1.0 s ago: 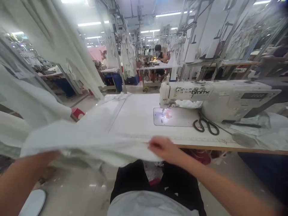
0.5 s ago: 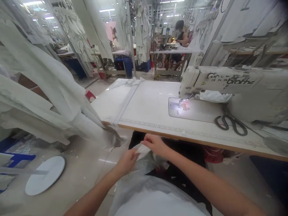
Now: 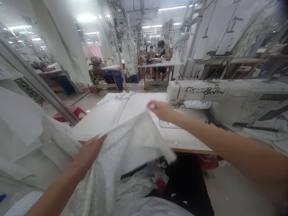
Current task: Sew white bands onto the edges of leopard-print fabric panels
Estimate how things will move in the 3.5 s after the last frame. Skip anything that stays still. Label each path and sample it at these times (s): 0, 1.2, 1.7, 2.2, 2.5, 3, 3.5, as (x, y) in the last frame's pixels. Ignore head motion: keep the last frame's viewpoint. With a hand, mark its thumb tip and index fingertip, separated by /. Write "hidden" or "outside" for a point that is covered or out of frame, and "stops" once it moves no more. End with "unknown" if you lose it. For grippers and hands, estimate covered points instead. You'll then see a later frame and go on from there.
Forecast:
leopard-print fabric panel: (122, 153) (131, 136) (140, 138) (143, 146) (145, 139) (139, 148) (144, 144)
left hand: (106, 138)/(109, 140) (137, 109)/(134, 107) (144, 114)/(143, 108) (147, 127)/(147, 120) (148, 120)/(148, 110) (139, 119)/(139, 118) (144, 131)/(141, 123)
right hand: (150, 117)/(146, 115) (149, 157)/(146, 154) (152, 173)/(148, 167) (152, 162)/(150, 155) (162, 152)/(159, 139) (158, 168)/(155, 154) (162, 179)/(155, 179)

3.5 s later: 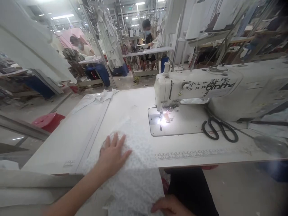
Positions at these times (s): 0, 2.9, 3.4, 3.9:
leopard-print fabric panel: (133, 165) (148, 139) stops
white fabric band: hidden (206, 201) (205, 198) (223, 187)
white fabric band: hidden (202, 183) (201, 175) hidden
left hand: (131, 148)/(127, 135) (177, 178)/(174, 170) (186, 167)/(185, 169) (199, 191)/(192, 173)
right hand: (159, 212)/(151, 213) (243, 195)/(230, 210) (233, 211)/(231, 211) (272, 204)/(272, 207)

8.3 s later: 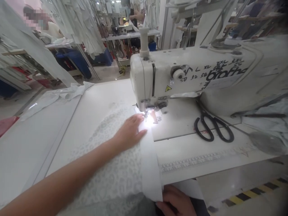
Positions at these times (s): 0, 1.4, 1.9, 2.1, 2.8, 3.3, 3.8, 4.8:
leopard-print fabric panel: (110, 165) (112, 162) (107, 161) (109, 159) (111, 151) (107, 155) (114, 164) (114, 166)
white fabric band: (149, 157) (153, 167) (149, 167) (147, 156) (149, 145) (152, 158) (156, 166) (157, 171)
left hand: (146, 130)/(146, 120) (147, 151)/(152, 144) (146, 154)/(149, 138) (145, 139)/(147, 125) (139, 115)/(139, 104) (154, 202)/(166, 191) outside outside
right hand: (159, 202)/(155, 207) (177, 215)/(162, 209) (164, 196)/(158, 205) (159, 169)/(156, 180) (159, 137)/(148, 136) (167, 208)/(160, 184) outside outside

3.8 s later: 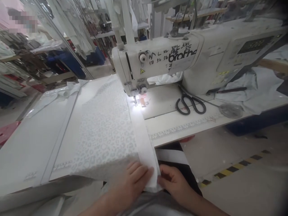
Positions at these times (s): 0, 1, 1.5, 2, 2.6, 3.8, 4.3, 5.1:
leopard-print fabric panel: (108, 135) (109, 137) (108, 138) (102, 132) (100, 116) (99, 98) (101, 98) (101, 99)
white fabric band: (142, 135) (143, 139) (144, 139) (141, 136) (133, 115) (123, 92) (125, 94) (126, 95)
left hand: (148, 180)/(157, 172) (147, 191)/(155, 187) (147, 192)/(156, 190) (136, 140)/(139, 133) (133, 127)/(138, 118) (128, 109)/(133, 104) (111, 96)/(112, 94) (127, 107)/(132, 104)
right hand: (152, 181)/(156, 184) (158, 188)/(163, 197) (169, 185)/(162, 179) (159, 180)/(157, 189) (144, 141)/(141, 148) (139, 112)/(134, 108) (141, 107)/(140, 106) (139, 113)/(136, 108)

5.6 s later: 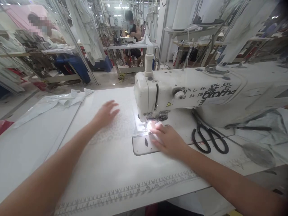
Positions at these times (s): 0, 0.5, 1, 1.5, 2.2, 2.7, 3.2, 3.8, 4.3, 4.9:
leopard-print fabric panel: (115, 120) (92, 173) (87, 180) (92, 178) (96, 175) (95, 176) (78, 193) outside outside outside
white fabric band: (139, 120) (83, 136) (73, 148) (79, 145) (78, 138) (76, 139) (74, 156) (72, 186) outside outside
black scissors: (206, 134) (206, 134) (206, 134) (206, 134) (206, 134) (206, 134) (203, 133) outside outside outside
right hand: (154, 141)/(151, 133) (152, 154)/(147, 139) (155, 154)/(148, 144) (156, 148)/(150, 142) (154, 144)/(149, 130) (164, 135)/(160, 131) (204, 141)/(210, 135) outside outside outside

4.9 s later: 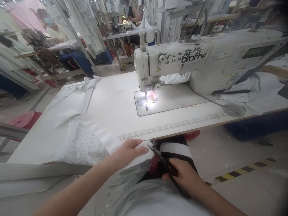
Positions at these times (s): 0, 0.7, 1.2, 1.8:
white fabric band: (104, 136) (108, 140) (107, 138) (109, 138)
left hand: (149, 148)/(151, 151) (152, 154)/(153, 158) (140, 141)/(139, 146) (143, 142)/(142, 147)
right hand: (165, 173)/(174, 173) (169, 177)/(174, 171) (170, 175)/(175, 171) (161, 171)/(168, 170)

